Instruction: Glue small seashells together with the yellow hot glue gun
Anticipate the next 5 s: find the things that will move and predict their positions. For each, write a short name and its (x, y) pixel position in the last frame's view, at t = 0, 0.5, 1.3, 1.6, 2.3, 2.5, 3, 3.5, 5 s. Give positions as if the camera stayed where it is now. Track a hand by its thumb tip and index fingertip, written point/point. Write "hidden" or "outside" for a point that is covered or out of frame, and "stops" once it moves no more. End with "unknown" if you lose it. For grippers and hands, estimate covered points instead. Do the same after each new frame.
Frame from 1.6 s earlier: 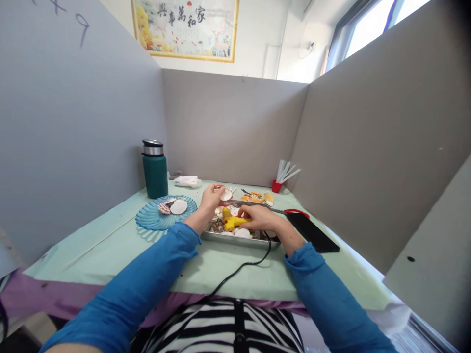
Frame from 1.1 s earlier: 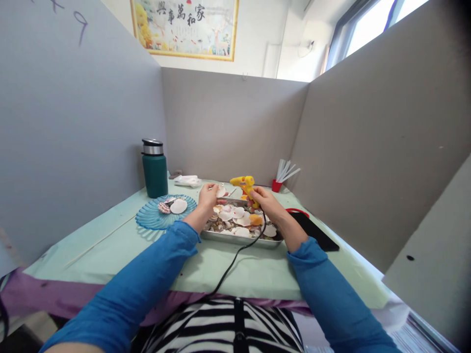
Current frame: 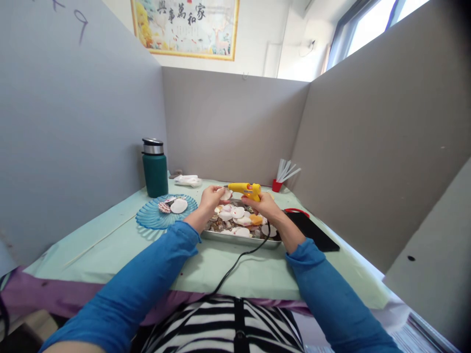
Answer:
yellow hot glue gun: (246, 188) (246, 189) (246, 189) (245, 189) (245, 190) (246, 190) (245, 190) (245, 192) (240, 221)
left hand: (227, 189)/(224, 188) (227, 188)/(226, 189) (225, 189)/(225, 189) (225, 190)/(225, 190) (224, 189)/(223, 189) (224, 188)/(223, 189) (223, 188)/(222, 189) (225, 188)/(222, 188) (236, 192)/(232, 192)

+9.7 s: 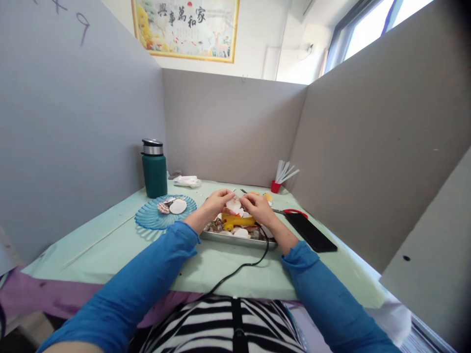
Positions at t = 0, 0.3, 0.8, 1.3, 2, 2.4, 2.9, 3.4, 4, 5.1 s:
left hand: (239, 193)/(234, 198) (240, 193)/(235, 198) (241, 196)/(236, 202) (239, 195)/(234, 199) (240, 198)/(235, 200) (239, 202)/(238, 203) (239, 201)/(238, 203) (244, 204)/(241, 200) (241, 204)/(237, 202) (241, 201)/(237, 202)

